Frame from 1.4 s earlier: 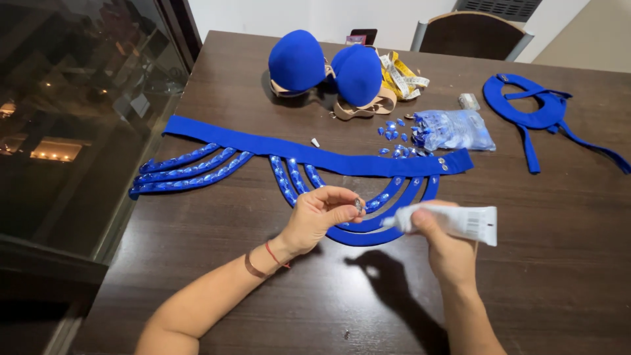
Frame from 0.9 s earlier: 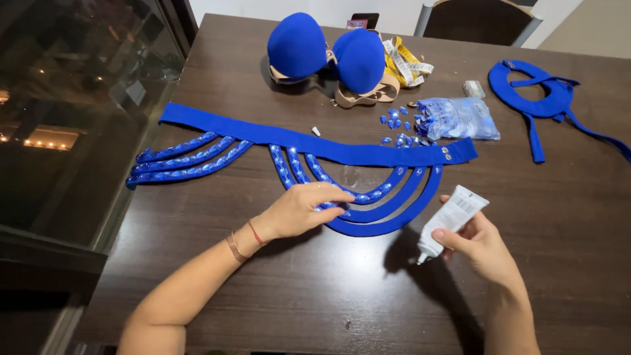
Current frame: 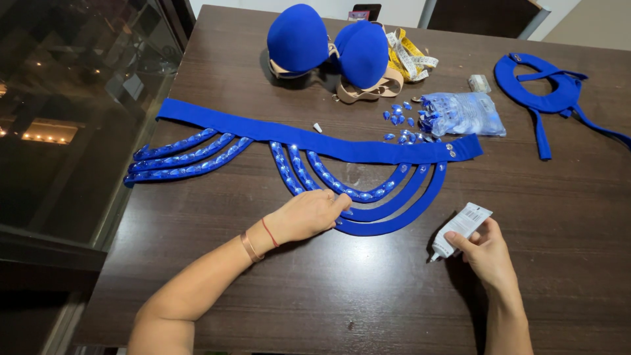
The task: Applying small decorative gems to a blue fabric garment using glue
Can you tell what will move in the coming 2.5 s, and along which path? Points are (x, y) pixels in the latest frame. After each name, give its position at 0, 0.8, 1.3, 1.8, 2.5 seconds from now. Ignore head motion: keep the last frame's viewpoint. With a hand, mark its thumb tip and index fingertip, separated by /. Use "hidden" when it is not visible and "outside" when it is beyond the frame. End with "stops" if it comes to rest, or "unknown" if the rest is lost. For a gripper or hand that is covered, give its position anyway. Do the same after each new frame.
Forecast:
left hand: (332, 218)/(337, 208) (331, 216)/(339, 206) (331, 224)/(339, 204) (318, 233)/(303, 223) (324, 244)/(327, 223)
right hand: (449, 235)/(466, 216) (379, 242)/(366, 223) (343, 243)/(338, 223) (352, 239)/(347, 219) (348, 240)/(340, 219)

